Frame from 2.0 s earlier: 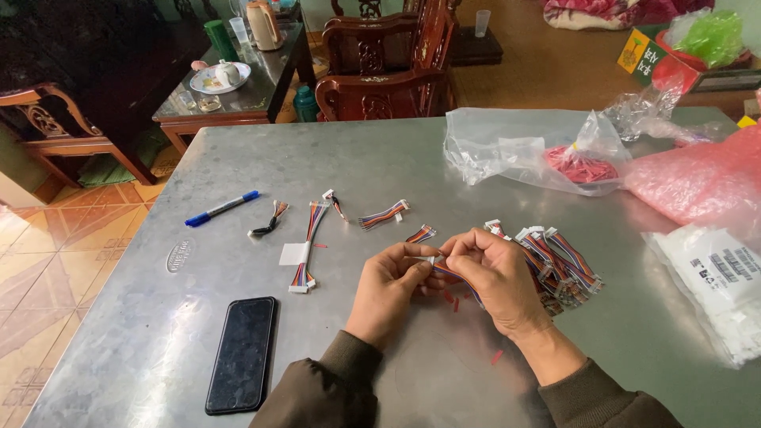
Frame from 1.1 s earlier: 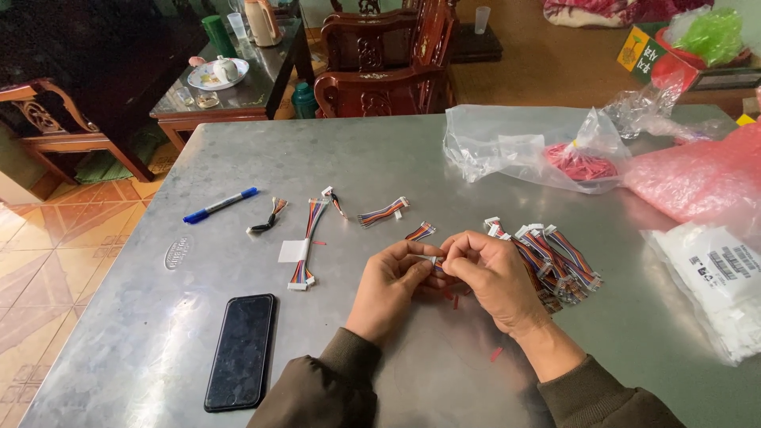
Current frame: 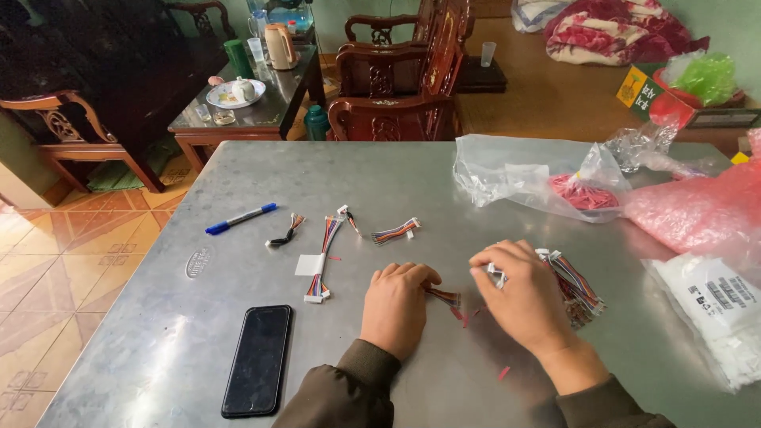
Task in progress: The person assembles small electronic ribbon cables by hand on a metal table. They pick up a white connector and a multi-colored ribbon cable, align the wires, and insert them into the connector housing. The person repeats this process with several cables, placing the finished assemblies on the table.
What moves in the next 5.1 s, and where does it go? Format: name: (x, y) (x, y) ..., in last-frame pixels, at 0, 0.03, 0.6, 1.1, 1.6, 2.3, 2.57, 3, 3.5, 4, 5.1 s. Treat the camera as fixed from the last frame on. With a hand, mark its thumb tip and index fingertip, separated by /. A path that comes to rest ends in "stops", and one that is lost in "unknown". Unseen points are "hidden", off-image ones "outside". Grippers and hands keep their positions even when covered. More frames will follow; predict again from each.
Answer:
multi-colored ribbon cable: (499, 278) (500, 278) (520, 282) (520, 282) (520, 282) hidden hidden hidden hidden hidden hidden
multi-colored ribbon cable: (438, 292) (437, 294) (437, 291) hidden hidden (441, 292) (444, 292) (450, 253) (449, 252) (486, 251) (470, 266)
multi-colored ribbon cable: (395, 232) (395, 232) (395, 232) (393, 231) (401, 251) (406, 256) (408, 259) (412, 263) (412, 263) (412, 263) hidden
small white connector housing: hidden hidden hidden hidden hidden hidden hidden (436, 283) (436, 283) (436, 283) (435, 260)
left hand: (409, 289)/(436, 284) (410, 288)/(436, 283) (410, 291)/(433, 285) (412, 280)/(415, 296) (408, 285)/(412, 293) (413, 294)/(432, 273) (420, 282)/(436, 264) (420, 254)/(402, 238) (437, 272)/(433, 277) (427, 278)/(436, 274) (437, 266)/(436, 266)
right hand: (478, 268)/(476, 271) (471, 274)/(466, 270) (454, 291)/(453, 297) (425, 263)/(406, 235) (439, 272)/(414, 255) (437, 293)/(431, 286) (435, 301)/(428, 294) (450, 269)/(449, 267) (446, 268)/(448, 269) (470, 248)/(469, 253) (450, 276)/(451, 273)

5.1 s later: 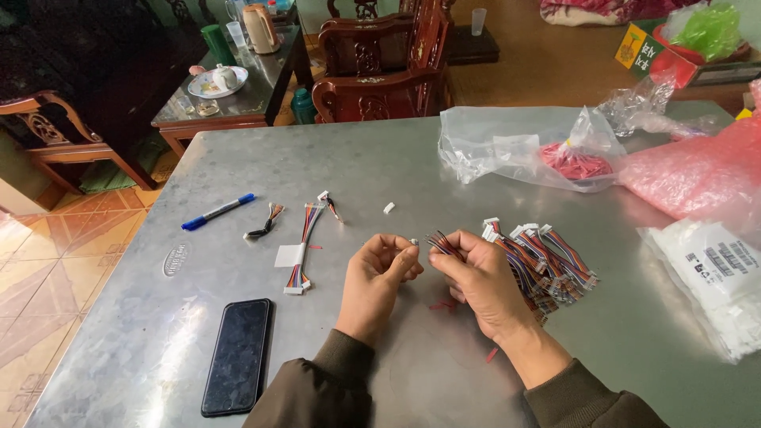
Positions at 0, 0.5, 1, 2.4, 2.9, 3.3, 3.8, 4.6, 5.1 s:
right hand: (429, 258)/(430, 255) (424, 252)/(425, 263) (427, 252)/(426, 261) (423, 264)/(422, 262) (416, 265)/(421, 268) (423, 262)/(424, 264) (419, 259)/(424, 263) (430, 259)/(434, 261) (427, 262)/(430, 261)

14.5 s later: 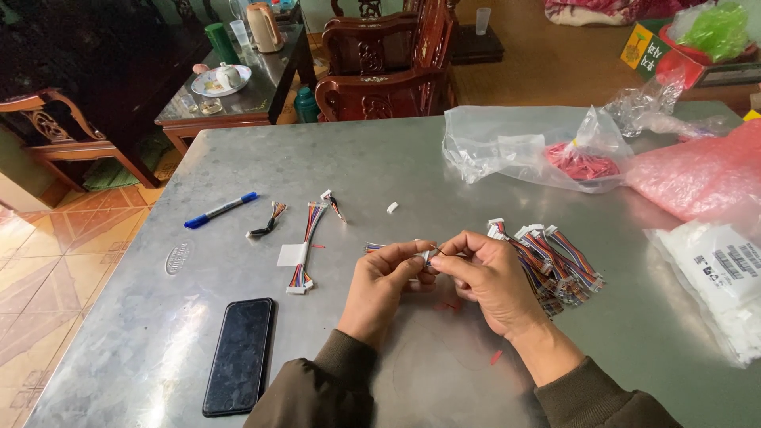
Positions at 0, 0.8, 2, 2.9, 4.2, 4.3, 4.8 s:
multi-colored ribbon cable: (442, 257) (439, 263) (518, 257) hidden hidden hidden hidden
multi-colored ribbon cable: (375, 246) (375, 246) hidden hidden (416, 263) (420, 262) (414, 232)
small white connector housing: (426, 257) (426, 260) (512, 228) hidden hidden hidden hidden
left hand: (420, 261)/(428, 246) (424, 264)/(432, 250) (407, 272)/(409, 253) (392, 269)/(399, 259) (397, 267)/(411, 240) (406, 266)/(423, 240) (428, 249)/(430, 252)
right hand: (433, 263)/(440, 264) (439, 267)/(445, 268) (518, 237)/(525, 235) (415, 231)/(390, 214) (429, 270)/(419, 248) (429, 272)/(427, 261) (435, 264)/(431, 257)

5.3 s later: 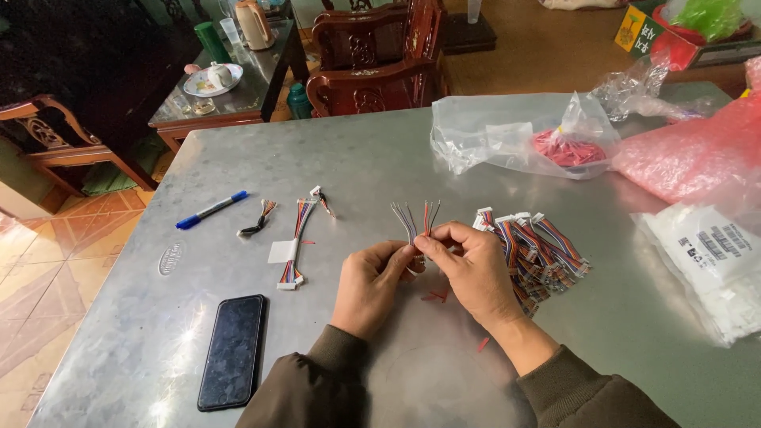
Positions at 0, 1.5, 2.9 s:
multi-colored ribbon cable: (417, 234) (439, 239) (432, 241)
left hand: (412, 245)/(421, 250) (399, 243)/(405, 231) (405, 245)/(412, 241)

